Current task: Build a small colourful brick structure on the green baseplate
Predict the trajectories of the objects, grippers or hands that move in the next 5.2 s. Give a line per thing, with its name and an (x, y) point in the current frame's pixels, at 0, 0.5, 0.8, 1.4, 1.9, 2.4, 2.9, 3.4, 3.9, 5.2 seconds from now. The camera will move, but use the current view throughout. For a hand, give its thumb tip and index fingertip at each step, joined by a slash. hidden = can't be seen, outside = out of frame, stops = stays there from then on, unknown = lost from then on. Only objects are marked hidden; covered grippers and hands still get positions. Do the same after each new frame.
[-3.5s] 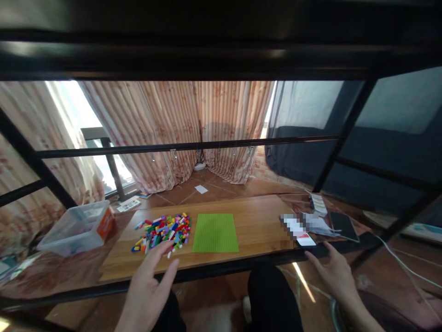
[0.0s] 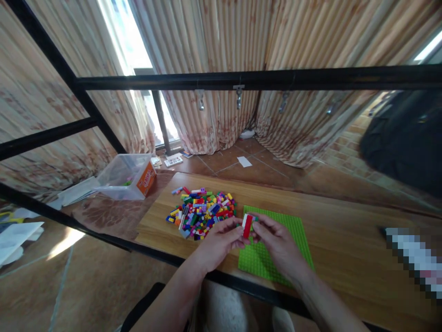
dark green brick: (255, 220) (261, 221) (265, 221) (275, 227) (262, 230) (259, 230) (260, 229) (259, 229) (259, 230) (265, 224)
red and white brick cluster: (247, 226) (252, 221) (253, 225) (207, 214) hidden hidden hidden hidden hidden hidden
left hand: (247, 228)/(249, 226) (256, 220)/(255, 229) (254, 215)/(253, 225) (210, 216)/(211, 211) (196, 229)/(201, 211) (164, 222)/(171, 207) (164, 228)/(172, 217) (172, 221)/(174, 221) (178, 209)/(183, 216) (235, 218)/(238, 216)
right hand: (254, 223)/(247, 216) (258, 223)/(255, 225) (267, 221)/(262, 219) (275, 227)/(271, 220) (262, 229)/(261, 224) (261, 229)/(259, 223) (262, 232)/(260, 225) (261, 230)/(260, 225) (260, 229)/(258, 226) (267, 227)/(262, 224)

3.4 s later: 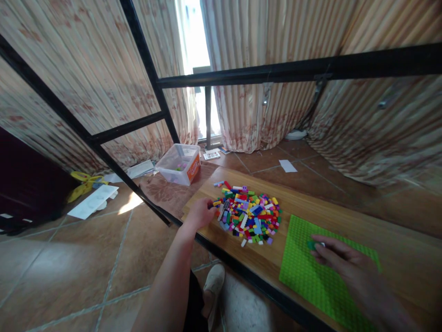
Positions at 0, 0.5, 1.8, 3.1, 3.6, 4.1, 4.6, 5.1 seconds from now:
dark green brick: (311, 244) (311, 245) (319, 240) (340, 261) (348, 253) hidden hidden hidden
left hand: (214, 209)/(215, 210) (221, 199)/(224, 207) (284, 223)/(287, 222) (312, 243)/(317, 242) (312, 243)/(319, 243) (306, 245)/(311, 229) (309, 249)/(310, 231) (310, 249)/(313, 235)
right hand: (316, 245)/(311, 239) (315, 245)/(309, 240) (323, 245)/(314, 239) (347, 268)/(335, 260) (348, 257)/(338, 246) (324, 245)/(316, 240) (325, 248)/(319, 243) (325, 249)/(316, 245)

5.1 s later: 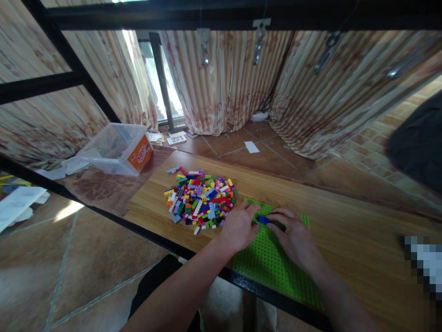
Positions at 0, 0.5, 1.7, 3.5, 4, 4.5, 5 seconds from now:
small purple brick: hidden hidden hidden hidden (228, 200) (250, 205) (249, 205)
light blue brick: hidden hidden hidden hidden (231, 200) (245, 205) (230, 209)
dark green studded brick: hidden hidden hidden hidden (235, 206) (255, 209) (256, 211)
left hand: (257, 226)/(261, 212) (255, 227)/(260, 216) (263, 223)/(264, 218) (177, 202)/(181, 203) (230, 205)/(236, 199) (247, 212)/(251, 209) (239, 200)/(239, 205)
right hand: (269, 223)/(264, 220) (267, 222)/(263, 220) (282, 223)/(279, 215) (276, 215)/(275, 210) (237, 219)/(240, 202) (251, 213)/(248, 203) (253, 213)/(249, 199)

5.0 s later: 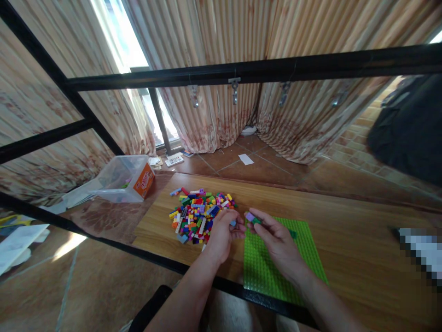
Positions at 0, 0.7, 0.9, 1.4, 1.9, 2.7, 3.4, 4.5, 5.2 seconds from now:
small purple brick: (249, 217) (245, 217) (244, 217) (241, 217) (273, 223) (277, 231) stops
dark green studded brick: (256, 221) (243, 232) (237, 230) hidden hidden (237, 228) stops
left hand: (239, 213)/(241, 218) (233, 213)/(233, 224) (233, 213)/(234, 224) (243, 221)/(244, 222) (260, 230)/(263, 220) (266, 235)/(271, 222) stops
right hand: (254, 224)/(249, 211) (243, 236)/(237, 225) (240, 238)/(232, 224) (255, 226)/(247, 218) (274, 225)/(268, 219) (281, 232)/(272, 230) (281, 232)/(274, 231) (280, 235)/(272, 233) (278, 234)/(270, 234)

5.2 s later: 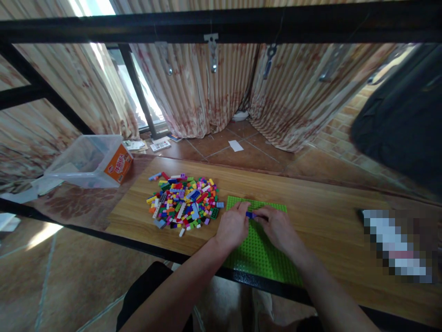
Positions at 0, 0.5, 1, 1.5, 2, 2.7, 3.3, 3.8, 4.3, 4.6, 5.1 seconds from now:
dark green brick: hidden hidden (272, 211) (261, 215) (261, 215) (262, 215) hidden hidden hidden hidden (262, 214)
left hand: (245, 217)/(251, 205) (245, 217)/(250, 206) (252, 217)/(255, 216) (253, 216)/(254, 215) (253, 217)/(255, 213) (258, 225)/(260, 215) (258, 224)/(260, 215) (257, 225)/(259, 216) (253, 228)/(258, 216) (252, 225)/(259, 218) (245, 213)/(254, 205)
right hand: (256, 217)/(249, 218) (256, 218)/(250, 216) (276, 214)/(275, 209) (264, 219)/(259, 215) (263, 218)/(258, 214) (262, 218)/(257, 213) (264, 216)/(259, 214) (263, 216)/(259, 215) (263, 217)/(259, 216) (262, 217)/(258, 216) (265, 217)/(260, 211)

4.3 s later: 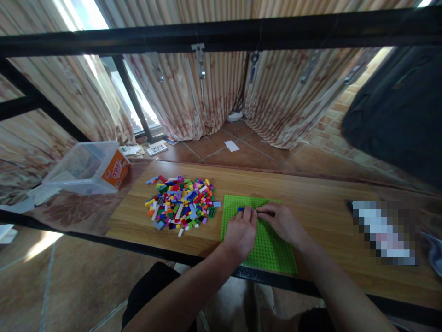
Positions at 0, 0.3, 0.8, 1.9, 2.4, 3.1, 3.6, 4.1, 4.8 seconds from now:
left hand: (249, 225)/(254, 213) (248, 222)/(255, 215) (241, 211)/(249, 203) (238, 213)/(240, 213) (239, 211)/(240, 214) (229, 209)/(233, 202) (230, 208)/(234, 201) (231, 212)/(235, 207) (224, 202)/(230, 190)
right hand: (259, 214)/(255, 213) (258, 214)/(254, 213) (261, 213)/(256, 208) (264, 211)/(259, 207) (258, 209)/(255, 207) (258, 207)/(256, 206) (244, 203)/(246, 191) (253, 204)/(255, 193) (244, 213)/(244, 199)

